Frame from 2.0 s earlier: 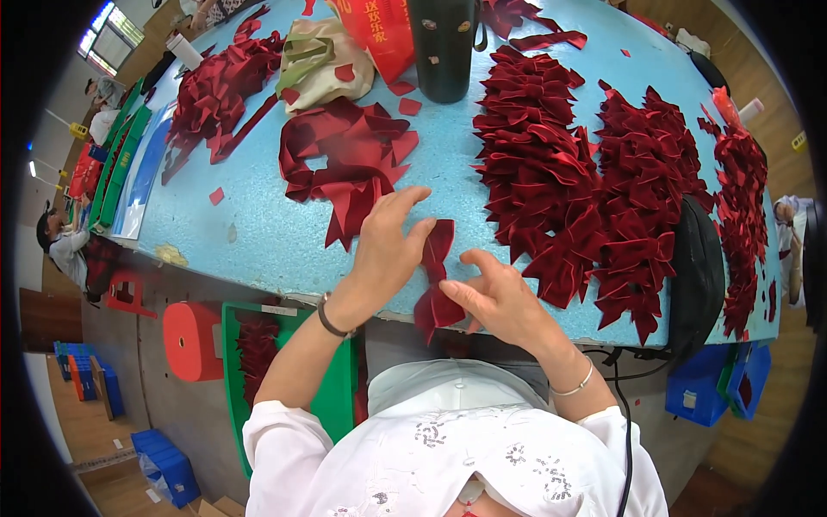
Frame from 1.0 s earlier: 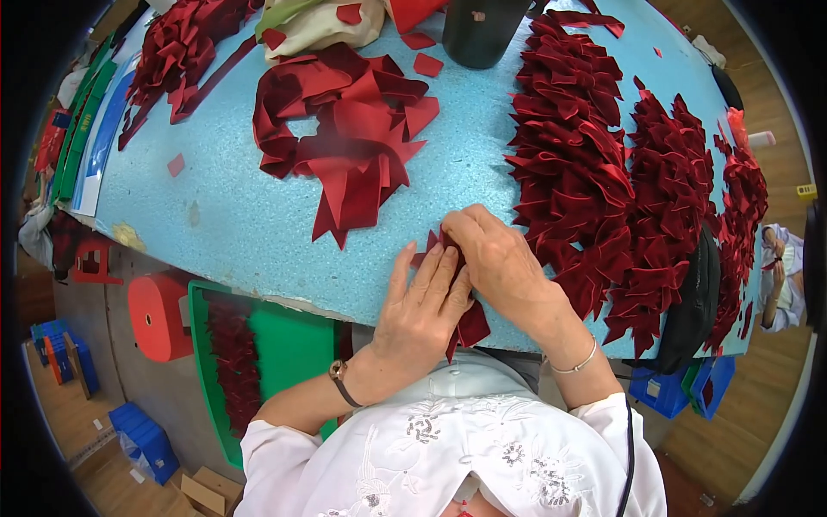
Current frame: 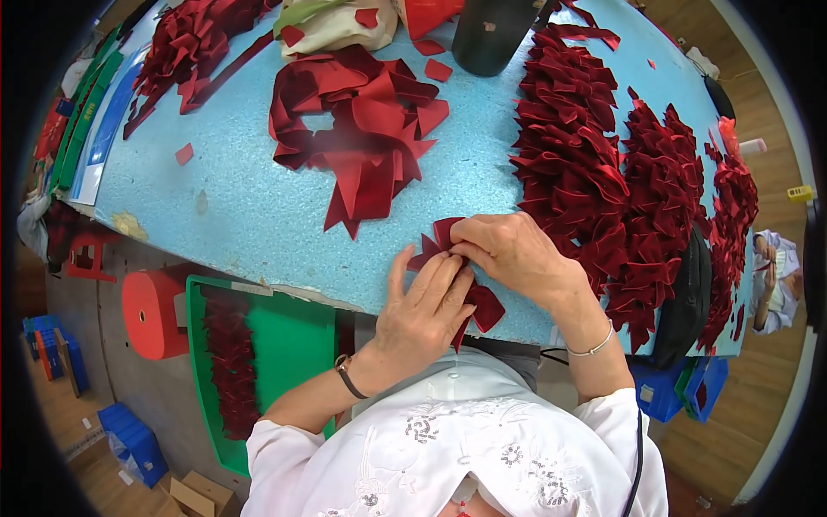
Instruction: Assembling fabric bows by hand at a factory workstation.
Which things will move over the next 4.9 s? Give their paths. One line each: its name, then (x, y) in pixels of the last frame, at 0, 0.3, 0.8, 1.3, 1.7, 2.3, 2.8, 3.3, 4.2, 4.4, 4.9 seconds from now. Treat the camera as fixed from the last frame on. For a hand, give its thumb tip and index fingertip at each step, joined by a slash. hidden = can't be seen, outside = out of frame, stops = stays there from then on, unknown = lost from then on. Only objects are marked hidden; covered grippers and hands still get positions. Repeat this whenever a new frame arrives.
right hand: (465, 248)/(465, 240) (450, 228)/(453, 223) (449, 240)/(453, 234) (445, 238)/(446, 231) (455, 219)/(458, 212) (460, 216)/(461, 210) (436, 222)/(442, 222) (434, 218)/(438, 217) (506, 286)/(507, 278) (486, 330)/(487, 321) (506, 340)/(505, 334)

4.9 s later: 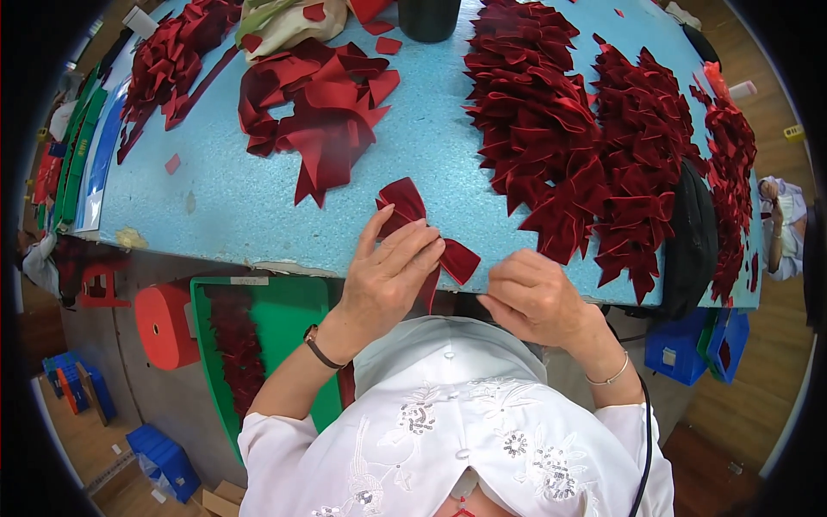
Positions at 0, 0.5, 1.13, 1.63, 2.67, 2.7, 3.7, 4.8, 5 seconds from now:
dark red velvet bow: (425, 237) (423, 237) (425, 241) (431, 243) (419, 276) (419, 278) (397, 247) (406, 247) (404, 249)
left hand: (427, 263)/(436, 245) (428, 267)/(438, 246) (445, 299)/(446, 250) (380, 282)/(373, 275) (410, 294)/(410, 277) (409, 293)/(409, 276) (435, 309)/(405, 263) (366, 319)/(355, 308) (376, 301)/(367, 293)
right hand: (490, 295)/(487, 287) (489, 298)/(490, 289) (488, 290)/(490, 285) (475, 272)/(478, 255) (436, 293)/(436, 268) (435, 296)/(436, 272) (433, 240)/(408, 221) (447, 250)/(433, 233) (433, 258)/(416, 249)

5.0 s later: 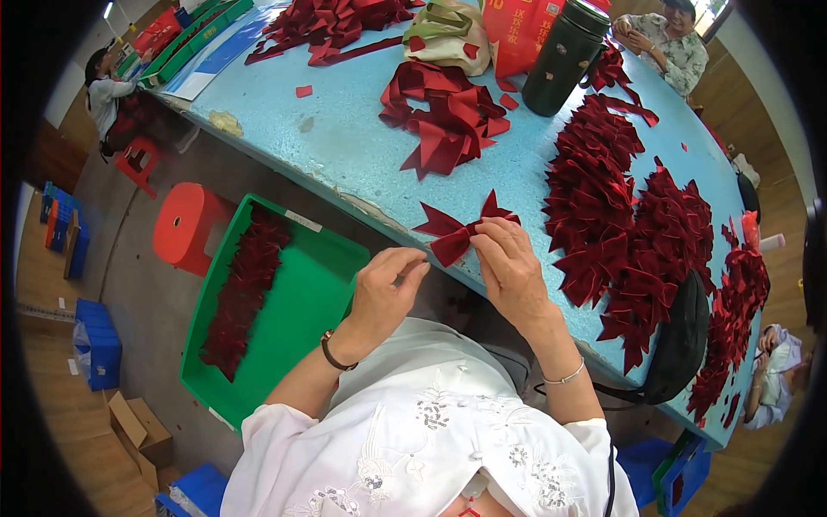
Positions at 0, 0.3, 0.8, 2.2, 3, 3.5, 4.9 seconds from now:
dark red velvet bow: (473, 230) (469, 230) (464, 238) (450, 216) stops
left hand: (424, 267)/(421, 258) (439, 259)/(431, 269) (438, 252)/(434, 276) (423, 235)/(418, 206) (460, 284)/(457, 228) (449, 261)/(453, 221) (443, 254)/(439, 239)
right hand: (484, 253)/(478, 237) (478, 252)/(470, 234) (470, 264)/(464, 243) (516, 256)/(512, 243) (502, 248)/(500, 237) (502, 248)/(504, 235) (477, 253)/(480, 245)

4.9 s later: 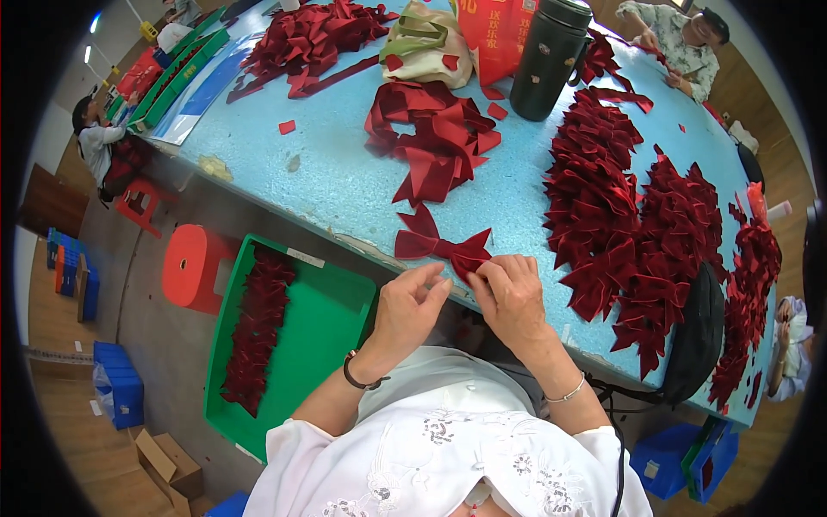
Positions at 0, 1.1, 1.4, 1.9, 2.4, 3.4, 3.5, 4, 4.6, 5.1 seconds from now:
dark red velvet bow: (445, 248) (461, 248) (463, 249) (469, 258) (469, 264) (465, 263) (466, 263) (466, 263) (468, 261) (467, 244)
left hand: (445, 284)/(439, 268) (465, 240)/(477, 243) (470, 245)/(480, 249) (476, 256)/(484, 256) (475, 262)/(480, 264) (471, 264)/(478, 264) (470, 264)/(477, 263) (472, 264)/(478, 262) (470, 262)/(477, 260) (475, 253)/(478, 243)
right hand: (479, 278)/(481, 271) (506, 292)/(515, 276) (501, 292)/(512, 277) (485, 304)/(491, 297) (486, 299)/(488, 303) (476, 306)/(488, 315) (475, 307)/(488, 317) (473, 305)/(497, 321) (473, 303)/(499, 321) (518, 289)/(521, 266)

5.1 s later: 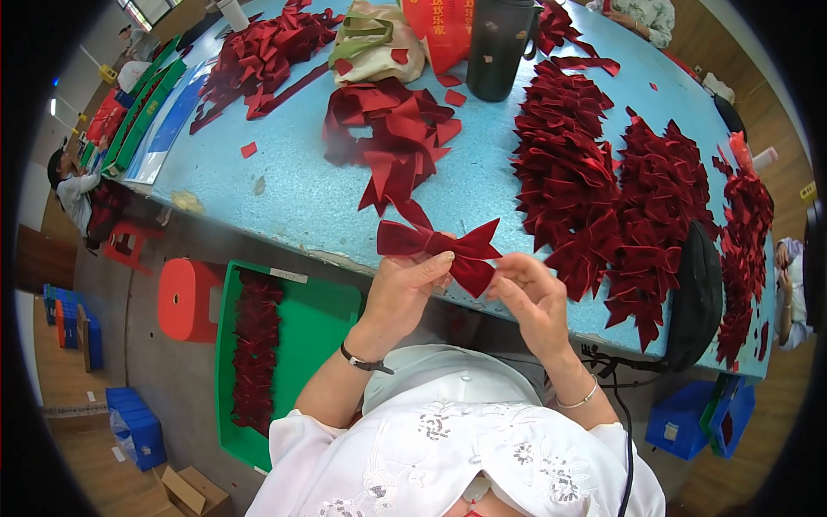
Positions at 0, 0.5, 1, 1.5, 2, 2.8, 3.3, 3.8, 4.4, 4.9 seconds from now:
dark red velvet bow: (438, 244) (446, 258) (468, 258) (480, 258) (480, 278) (488, 269) (470, 255) (468, 264) (465, 267) (472, 264)
left hand: (446, 252)/(450, 241) (461, 260)/(462, 245) (485, 262)/(484, 253) (492, 259)/(495, 257) (485, 288)/(488, 268) (490, 261)/(495, 257) (478, 248)/(483, 241) (478, 252)/(482, 257) stops
right hand: (498, 282)/(498, 257) (489, 292)/(488, 287) (497, 264)/(496, 263) (514, 243)/(511, 261) (520, 241)/(510, 232) (506, 260)/(505, 250) (494, 236)/(495, 242) (497, 224)/(499, 248) (496, 225)/(493, 240) (498, 228)/(504, 262)

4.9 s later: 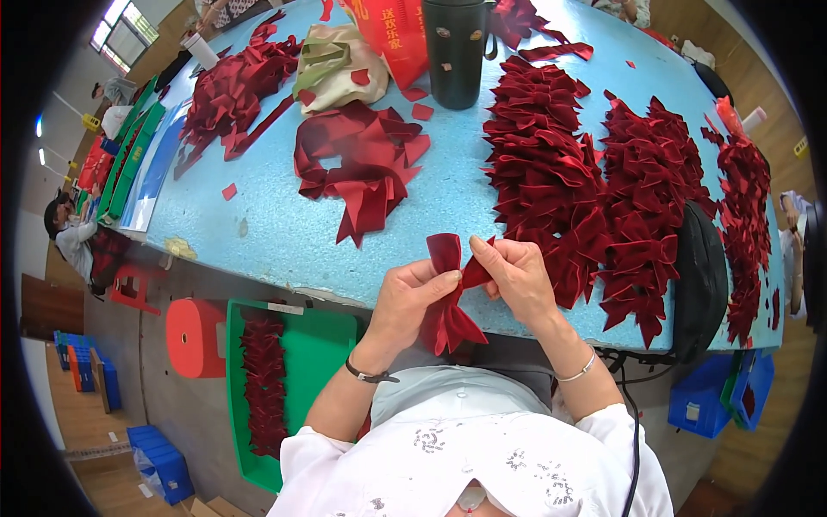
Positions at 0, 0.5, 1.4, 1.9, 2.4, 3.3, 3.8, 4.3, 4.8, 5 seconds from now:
dark red velvet bow: (452, 283) (460, 296) (453, 285) (447, 293) (431, 278) (442, 274) (450, 291) (454, 302) (458, 314) (458, 310)
left hand: (453, 270)/(457, 275) (473, 292)/(474, 289) (461, 280)/(456, 286) (465, 282)/(460, 279) (435, 270)/(438, 269) (435, 261)/(437, 270) (444, 280)/(454, 278) (450, 289)/(461, 291) (456, 318)/(462, 290) (456, 320)/(459, 285)
right hand: (476, 243)/(487, 277) (457, 256)/(465, 258) (449, 240)/(451, 246) (446, 262)/(447, 256) (501, 190)/(499, 192) (499, 249)/(496, 244) (489, 269)/(489, 252) (481, 301)/(476, 290) (482, 313)/(482, 308) (481, 311)/(483, 306)

